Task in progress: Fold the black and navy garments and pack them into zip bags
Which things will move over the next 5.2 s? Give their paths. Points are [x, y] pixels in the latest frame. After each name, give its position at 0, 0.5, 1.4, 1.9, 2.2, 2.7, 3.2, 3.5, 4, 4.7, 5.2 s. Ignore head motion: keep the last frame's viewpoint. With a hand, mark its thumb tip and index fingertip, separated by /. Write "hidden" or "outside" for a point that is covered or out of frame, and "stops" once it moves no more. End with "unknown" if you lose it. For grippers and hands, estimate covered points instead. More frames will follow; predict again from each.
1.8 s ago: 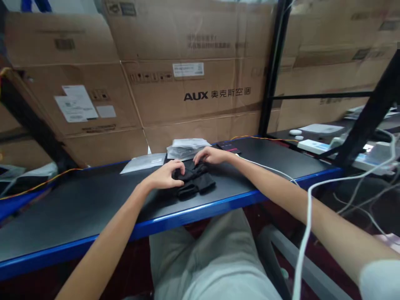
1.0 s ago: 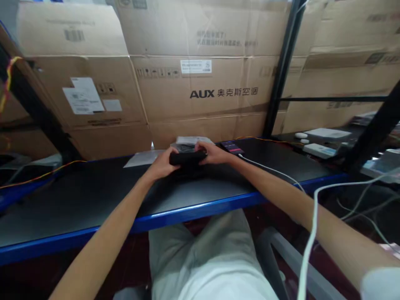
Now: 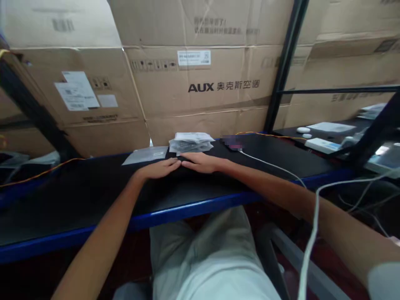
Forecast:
black garment: [186, 172] [183, 176] [194, 162] [188, 149] [186, 152] [186, 156] [186, 157] [185, 166] [186, 165] [183, 154] [186, 158]
frosted ROCKBROS zip bag: [146, 155] [147, 154] [157, 173] [173, 169] [158, 140] [153, 151] [174, 156] [171, 155] [180, 153] [182, 145] [188, 152]
right hand: [180, 164]/[176, 157] [175, 172]/[172, 166] [194, 167]/[187, 158] [191, 151]/[185, 142] [189, 155]/[183, 148] [187, 158]/[181, 151] [185, 161]/[181, 154] [185, 169]/[183, 165] [179, 161]/[180, 158] [181, 160]/[182, 155] [183, 157]/[184, 156]

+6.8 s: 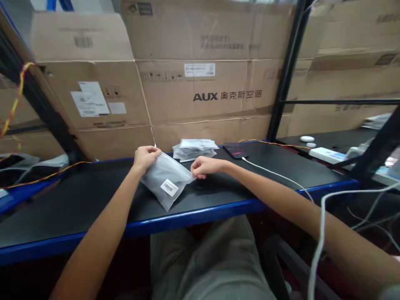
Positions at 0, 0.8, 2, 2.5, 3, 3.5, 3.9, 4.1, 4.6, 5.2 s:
black garment: [164, 175] [173, 183] hidden hidden [182, 179] [182, 176] [179, 176] [177, 172] [183, 171] hidden
frosted ROCKBROS zip bag: [166, 178] [176, 181] [179, 181] [176, 183] [177, 193] [180, 194] [178, 196] [178, 194] [183, 195] [184, 140]
left hand: [160, 152]/[160, 152] [174, 167]/[172, 167] [193, 170]/[195, 170] [191, 169]/[193, 169] [189, 169]/[191, 169] [181, 169]/[183, 166] [176, 167]/[173, 166] [170, 157]/[170, 161] [177, 159]/[180, 163] [187, 119]/[182, 123]
right hand: [196, 177]/[197, 178] [190, 182]/[183, 175] [182, 188]/[178, 165] [180, 184]/[178, 164] [183, 181]/[181, 160] [188, 170]/[188, 164] [188, 171]/[188, 164] [189, 169]/[187, 163] [190, 164]/[183, 163] [188, 170]/[183, 166]

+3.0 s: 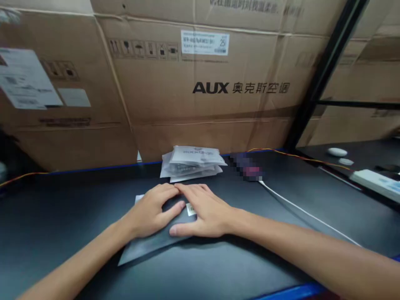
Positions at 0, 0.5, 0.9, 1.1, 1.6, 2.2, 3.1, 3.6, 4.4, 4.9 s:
black garment: [170, 223] [170, 215] [165, 213] [162, 207] [171, 212] hidden hidden hidden hidden hidden
frosted ROCKBROS zip bag: [164, 229] [168, 225] [165, 224] [163, 222] [169, 227] [178, 142] [195, 155] [188, 150] stops
left hand: [182, 203]/[186, 199] [170, 199]/[174, 191] [163, 193]/[159, 187] [154, 179]/[154, 181] [163, 189]/[168, 191] [182, 120]/[174, 127] [164, 147]/[169, 145] [134, 187]/[135, 191] [129, 187]/[130, 190] [129, 187]/[129, 190]
right hand: [170, 237]/[171, 187] [180, 206]/[182, 189] [181, 203]/[182, 187] [183, 200]/[181, 186] [184, 196]/[173, 188] [180, 204]/[173, 193] [189, 190]/[186, 187] [192, 171]/[189, 167] [190, 162]/[184, 149] [179, 165]/[172, 152]

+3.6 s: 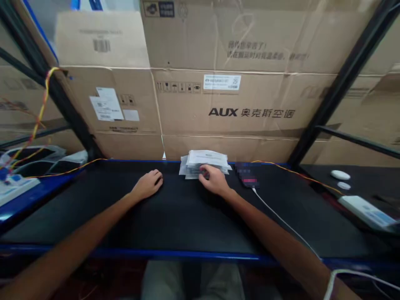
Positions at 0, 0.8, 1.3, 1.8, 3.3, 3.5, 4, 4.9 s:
left hand: [162, 179]/[162, 182] [159, 179]/[158, 181] [158, 178]/[158, 181] [184, 196]/[187, 193] [177, 192]/[182, 188] [182, 203]/[189, 198] [174, 193]/[179, 187] [178, 178]/[169, 185]
right hand: [201, 175]/[199, 171] [200, 168]/[198, 157] [193, 169]/[189, 160] [191, 198]/[188, 185] [197, 211]/[194, 204] [200, 201]/[198, 195] [192, 219]/[191, 211] [201, 186]/[204, 189]

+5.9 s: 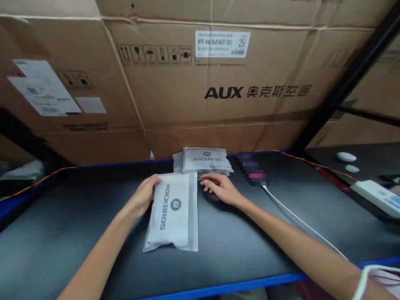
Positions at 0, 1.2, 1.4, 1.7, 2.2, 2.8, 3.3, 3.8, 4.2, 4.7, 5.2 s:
black garment: hidden hidden hidden hidden hidden hidden hidden [220, 193] [215, 196] [209, 199] [206, 198]
frosted ROCKBROS zip bag: [173, 212] [194, 222] [194, 222] [195, 223] [195, 221] [194, 224] [200, 226] [175, 233] [153, 205] [148, 177] [150, 174]
left hand: [162, 180]/[160, 183] [196, 198]/[202, 191] [197, 198]/[202, 191] [197, 198]/[202, 191] [196, 196]/[200, 185] [206, 218]/[205, 181] [210, 238]/[208, 183] [182, 245]/[192, 192] [156, 205]/[152, 177] [155, 174]/[148, 174] [174, 181]/[172, 168]
right hand: [204, 183]/[199, 181] [219, 224]/[219, 232] [222, 234]/[223, 243] [224, 239]/[224, 243] [208, 206]/[205, 201] [204, 235]/[187, 202] [205, 216]/[201, 204] [221, 192]/[220, 187] [218, 195]/[220, 191] [205, 203]/[213, 200] unknown

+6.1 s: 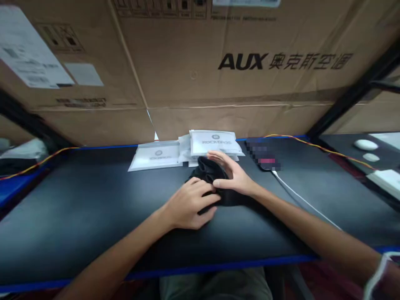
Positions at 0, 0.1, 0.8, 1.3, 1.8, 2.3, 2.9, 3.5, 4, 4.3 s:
black garment: [211, 179] [213, 180] [209, 189] [205, 195] [195, 190] [202, 199] [202, 203] [206, 208] [203, 233] [203, 225]
left hand: [214, 208]/[221, 200] [212, 202]/[220, 195] [205, 206]/[196, 199] [194, 187]/[185, 183] [149, 188]/[156, 179] [183, 199]/[176, 194] [187, 227]/[179, 226] [186, 195]/[189, 189] [187, 184]/[184, 184] [180, 171]/[182, 166]
right hand: [215, 183]/[207, 153] [214, 185]/[206, 157] [220, 185]/[207, 182] [222, 180]/[236, 181] [239, 205]/[235, 181] [246, 227]/[227, 184] [238, 218]/[222, 177] [233, 189]/[227, 183] [230, 200]/[230, 200] [232, 161]/[228, 160]

